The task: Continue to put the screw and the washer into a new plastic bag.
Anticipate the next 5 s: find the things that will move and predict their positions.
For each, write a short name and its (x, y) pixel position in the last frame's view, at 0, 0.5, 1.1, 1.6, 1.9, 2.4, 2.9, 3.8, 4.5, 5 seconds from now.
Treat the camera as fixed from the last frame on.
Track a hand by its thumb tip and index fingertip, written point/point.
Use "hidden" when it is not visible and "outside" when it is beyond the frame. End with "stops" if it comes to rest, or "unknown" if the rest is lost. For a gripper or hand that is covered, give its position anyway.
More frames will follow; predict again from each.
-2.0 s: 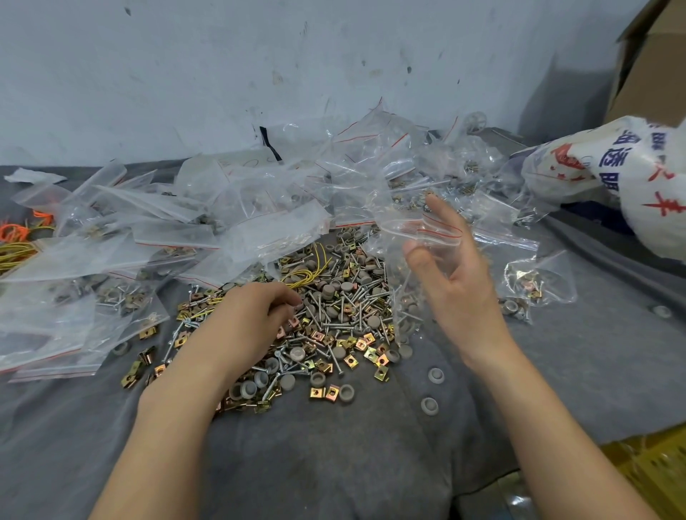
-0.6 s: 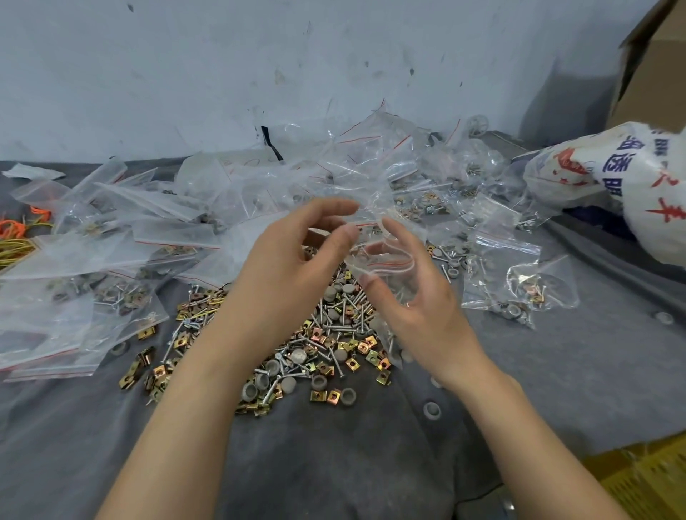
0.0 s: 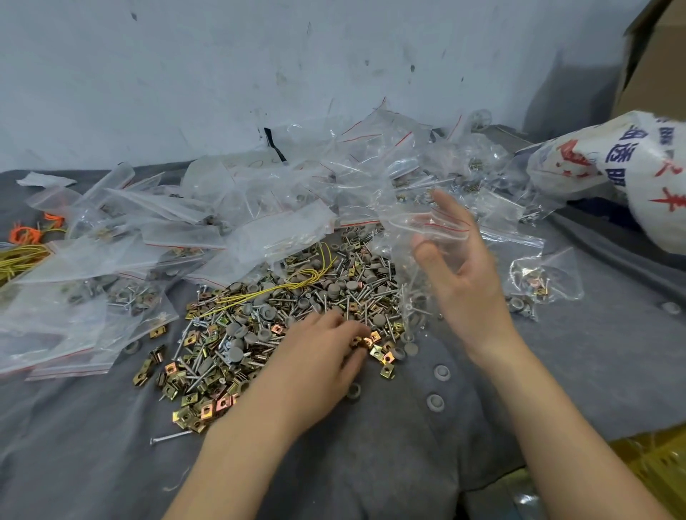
clear zip bag of screws and washers: (423, 257) (423, 258) (425, 259) (425, 260) (405, 270) (397, 274) (424, 262) (427, 263) (430, 260) (395, 272)
left hand: (368, 340)/(376, 318) (347, 332)/(357, 319) (358, 343)/(368, 336) (365, 326)/(364, 322) (330, 221)/(345, 218) (359, 216)/(367, 201) (364, 322)/(366, 315) (376, 338)/(370, 339) (391, 357)/(385, 348) (327, 247)/(342, 235)
right hand: (414, 239)/(430, 191) (413, 238)/(431, 190) (415, 235)/(434, 189) (417, 238)/(434, 189) (389, 254)/(404, 204) (378, 262)/(394, 211) (414, 243)/(429, 194) (423, 238)/(439, 192) (426, 234)/(443, 189) (378, 260)/(393, 211)

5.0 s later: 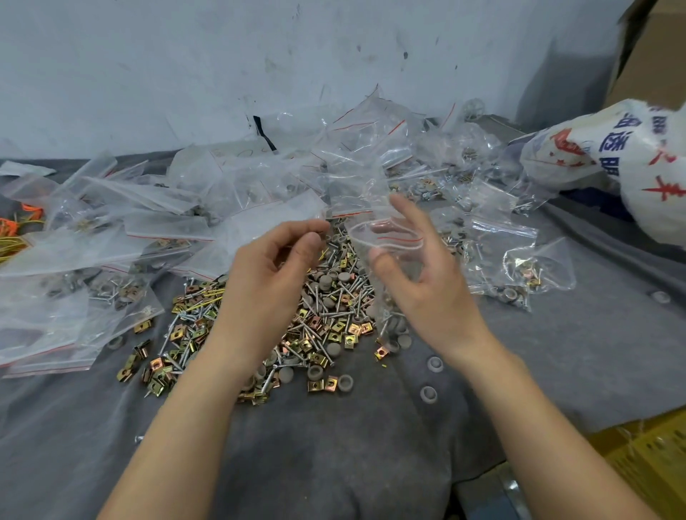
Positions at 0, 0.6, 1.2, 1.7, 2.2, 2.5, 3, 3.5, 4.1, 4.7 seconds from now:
clear zip bag of screws and washers: (388, 263) (362, 274) (386, 268) (356, 260) (346, 264) (350, 263) (355, 263) (349, 267) (288, 292) (290, 298)
left hand: (317, 237)/(333, 224) (337, 226)/(342, 206) (260, 272)/(265, 266) (127, 329)/(142, 322) (141, 358)/(147, 344) (138, 341)/(137, 319) (140, 337)/(148, 330) (145, 339)/(153, 329) (226, 299)/(219, 252) (247, 308)/(249, 285)
right hand: (370, 250)/(385, 199) (342, 273)/(353, 212) (373, 249)/(388, 193) (347, 240)/(361, 186) (333, 242)/(348, 185) (342, 241)/(354, 184) (344, 238)/(358, 184) (336, 242)/(348, 185) (252, 286)/(254, 292) (243, 298)/(244, 297)

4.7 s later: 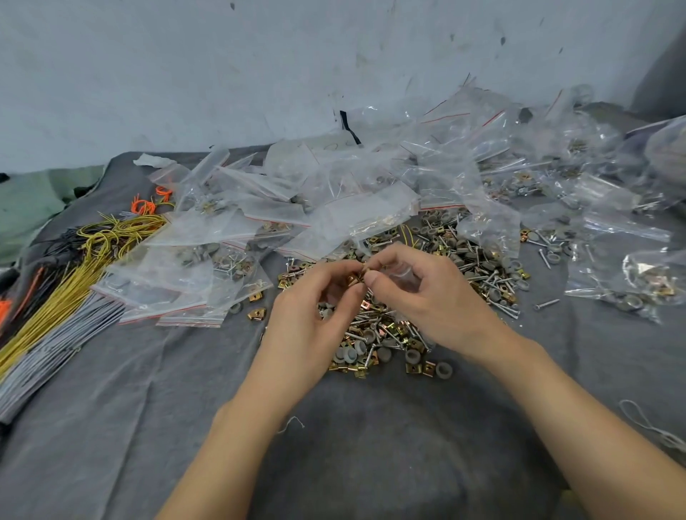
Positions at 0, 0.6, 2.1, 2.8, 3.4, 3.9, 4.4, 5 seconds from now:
clear zip bag of screws and washers: (405, 281) (432, 269) (429, 276) (431, 284) (429, 288) (420, 292) (411, 301) (412, 302)
interlocked brass clip nuts: hidden hidden hidden hidden hidden (295, 281) (363, 240) (373, 245)
left hand: (362, 286)/(364, 266) (339, 285)/(331, 256) (392, 215)/(405, 201) (297, 319)/(300, 312) (285, 303)/(286, 289) (319, 276)/(306, 278) (367, 245)/(359, 243) (373, 250)/(373, 219)
right hand: (364, 276)/(361, 276) (392, 251)/(392, 258) (443, 229)/(435, 233) (440, 219)/(439, 238) (415, 223)/(438, 257) (402, 234)/(435, 261) (371, 238)/(366, 238) (377, 249)/(371, 241)

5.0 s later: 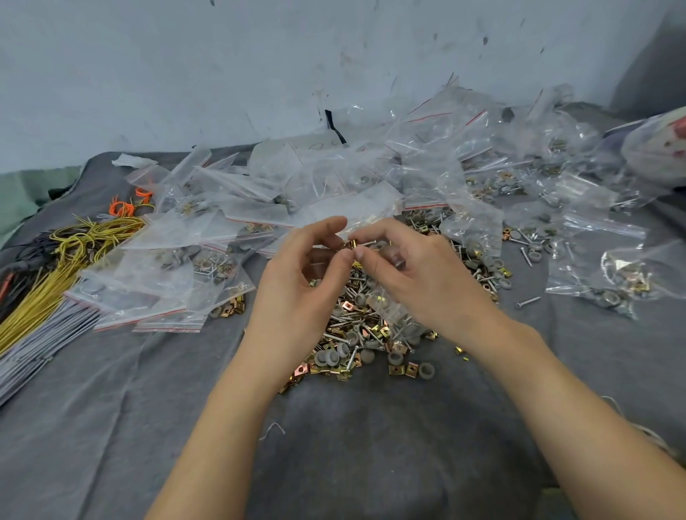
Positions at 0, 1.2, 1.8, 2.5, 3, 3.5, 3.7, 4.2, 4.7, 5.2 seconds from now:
clear zip bag of screws and washers: (392, 303) (389, 309) (382, 309) (390, 322) (383, 334) (400, 308) (406, 304) (416, 295) (421, 290) (449, 283)
interlocked brass clip nuts: (352, 246) (351, 246) (355, 251) (347, 254) (345, 259) hidden hidden hidden hidden hidden
brass clip nut: hidden hidden hidden hidden hidden hidden hidden (266, 378) (317, 309) (384, 217)
left hand: (352, 251)/(351, 220) (338, 245)/(354, 241) (346, 250)/(359, 247) (346, 260)/(351, 234) (336, 258)/(346, 258) (292, 282)/(296, 278) (283, 294)/(286, 290) (268, 388)/(281, 369) (284, 314)/(283, 313) (384, 223)/(400, 206)
right hand: (356, 250)/(350, 242) (355, 253)/(362, 258) (357, 258)/(367, 262) (350, 266)/(342, 268) (345, 272)/(343, 260) (378, 234)/(385, 268) (391, 229)/(410, 267) (404, 274)/(406, 262) (420, 264)/(421, 258) (456, 226)/(446, 242)

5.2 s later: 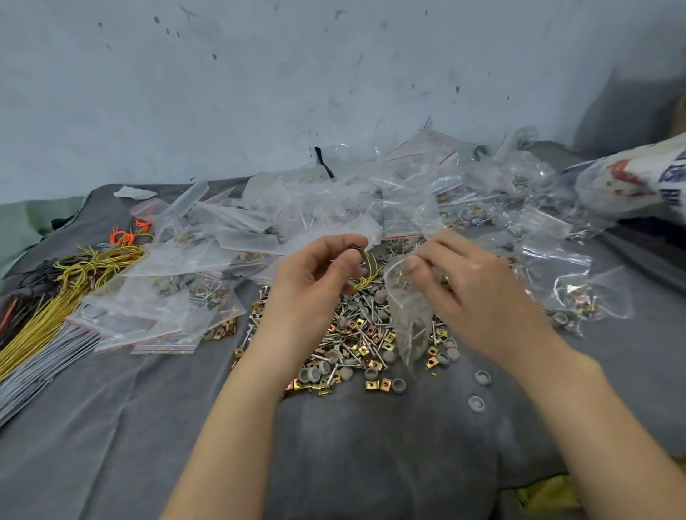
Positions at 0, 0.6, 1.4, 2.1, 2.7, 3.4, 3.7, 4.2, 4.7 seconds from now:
clear zip bag of screws and washers: (411, 306) (405, 321) (409, 322) (413, 321) (416, 323) stops
brass clip nut: (355, 251) (381, 262) (391, 263) (401, 257) (402, 260) (406, 260) (408, 256) (404, 247) (409, 251)
left hand: (355, 255)/(367, 242) (374, 264)/(386, 254) (383, 264)/(395, 252) (395, 258)/(408, 245) (397, 255)/(409, 253) (395, 256)/(416, 250) (399, 250)/(411, 264) (394, 242)/(407, 242) (398, 246)/(402, 245)
right hand: (412, 258)/(409, 271) (386, 273)/(380, 253) (396, 266)/(390, 263) (400, 264)/(399, 252) (403, 265)/(406, 260) (411, 265)/(409, 259) (408, 260)/(412, 254) (403, 253)/(410, 257) (402, 259)/(417, 263)

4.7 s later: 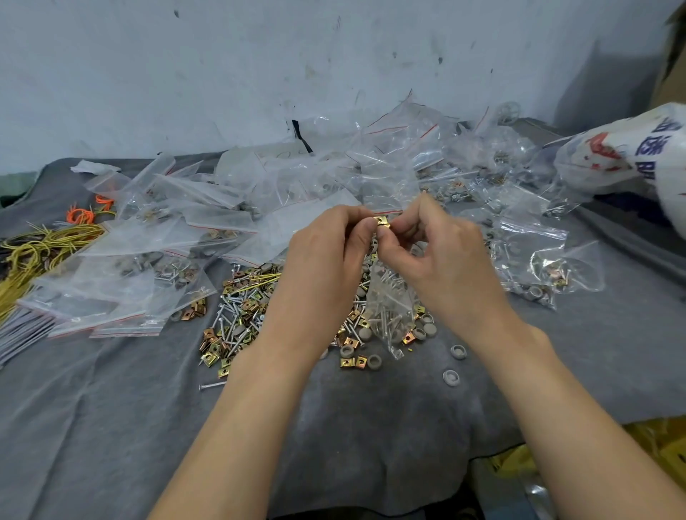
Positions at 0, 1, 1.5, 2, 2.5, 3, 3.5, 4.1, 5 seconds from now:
clear zip bag of screws and washers: (389, 302) (385, 301) (395, 313) (400, 314) (401, 318) (384, 285) (388, 283) (382, 287) (378, 289)
brass clip nut: (383, 222) (374, 223) (381, 224) (378, 225) (375, 227) (399, 201) (404, 202) hidden hidden
left hand: (371, 217)/(376, 216) (362, 222)/(364, 218) (362, 218)/(371, 215) (366, 220)/(390, 225) (364, 220)/(389, 232) (345, 179)/(360, 206) (392, 221)/(395, 218) (379, 204)/(388, 191) (366, 195)/(378, 181)
right hand: (376, 231)/(392, 235) (371, 233)/(391, 235) (379, 234)/(396, 239) (377, 229)/(390, 235) (371, 239)/(389, 242) (396, 200)/(404, 208) (406, 195)/(411, 205) (385, 211)/(390, 213) (406, 243)/(389, 248)

